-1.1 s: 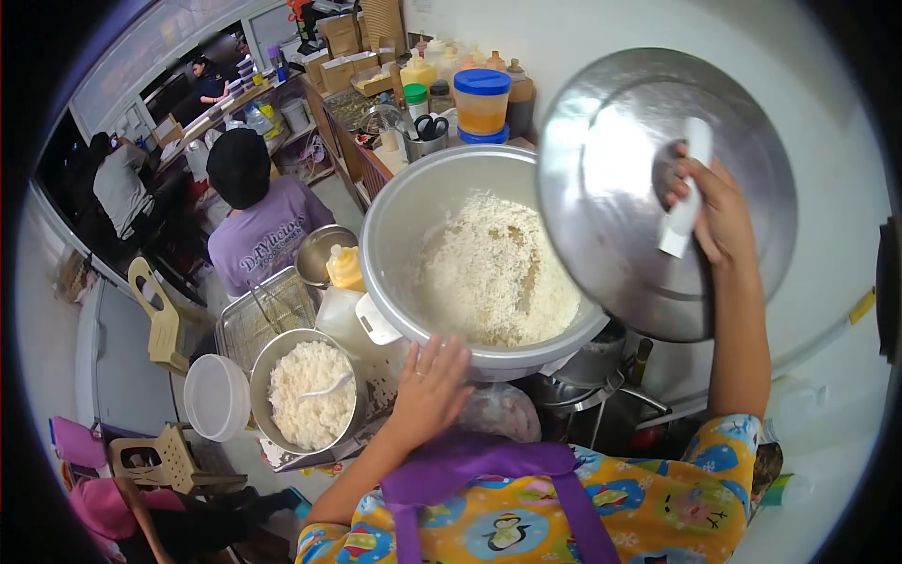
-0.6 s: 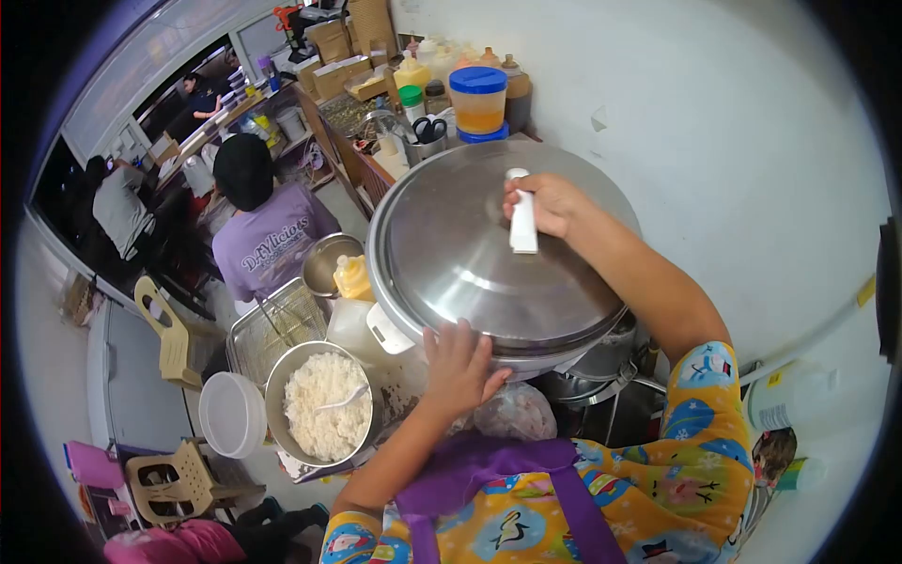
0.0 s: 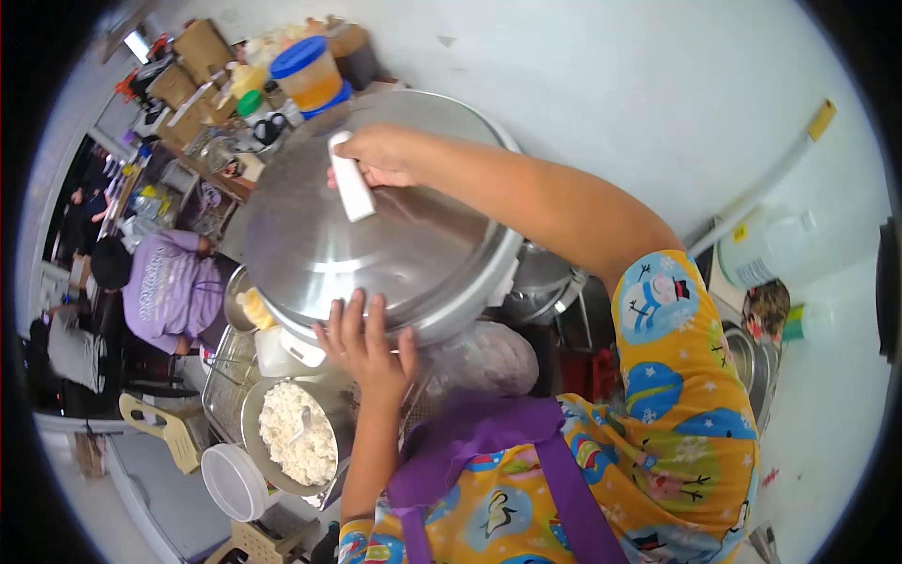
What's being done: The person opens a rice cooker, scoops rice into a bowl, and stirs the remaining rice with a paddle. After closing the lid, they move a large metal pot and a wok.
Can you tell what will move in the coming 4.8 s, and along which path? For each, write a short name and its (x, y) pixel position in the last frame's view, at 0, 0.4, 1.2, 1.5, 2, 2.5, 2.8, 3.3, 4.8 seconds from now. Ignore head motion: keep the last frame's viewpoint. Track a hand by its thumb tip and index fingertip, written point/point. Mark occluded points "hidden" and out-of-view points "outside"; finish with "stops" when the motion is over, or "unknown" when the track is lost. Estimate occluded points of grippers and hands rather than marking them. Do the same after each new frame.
steel rice cooker lid with white handle: (374, 214) (383, 192) stops
long-handled steel wok with burnt bottom: (552, 306) (552, 306) (552, 306) (552, 306) (552, 306) (551, 289) (552, 290) (586, 280) (598, 302)
large metal pot with loop handles: (537, 278) (537, 278) (537, 278) (537, 278) (537, 278) (537, 278) (538, 241) (553, 235) (565, 238)
left hand: (405, 325)/(376, 295) (408, 312)/(386, 287) (418, 288)/(396, 263) (407, 288)/(384, 260) (401, 285)/(368, 259) (424, 270)/(388, 252) (437, 263)/(403, 248) (441, 267)/(404, 246) (406, 279)/(394, 253)
right hand: (331, 154)/(330, 158) (636, 161)/(621, 147) (619, 283)/(611, 283) (620, 269)/(614, 276) (575, 290)/(567, 297) (585, 276)/(569, 282) (583, 280)/(568, 284) (606, 295)/(594, 295) (627, 320)/(613, 320)

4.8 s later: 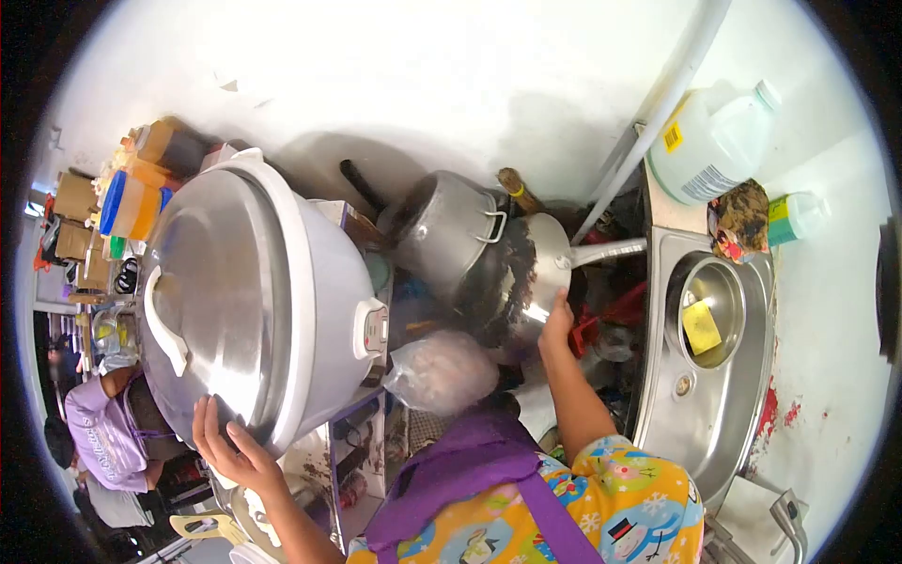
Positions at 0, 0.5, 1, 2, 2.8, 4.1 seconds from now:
long-handled steel wok with burnt bottom: (513, 288) (513, 282) (508, 280) (511, 302) (484, 312) (488, 372)
large metal pot with loop handles: (444, 230) (443, 229) (446, 230) (431, 245) stops
left hand: (225, 424)/(209, 400) (225, 426)/(210, 402) (226, 423)/(209, 399) (226, 425)/(210, 402) (228, 425)/(208, 404) (348, 192)/(335, 199)
right hand: (562, 289)/(548, 291) (553, 273)/(548, 289) (543, 258)/(536, 258) (549, 298)/(537, 295) (535, 300)/(519, 298) (572, 303)/(581, 279)

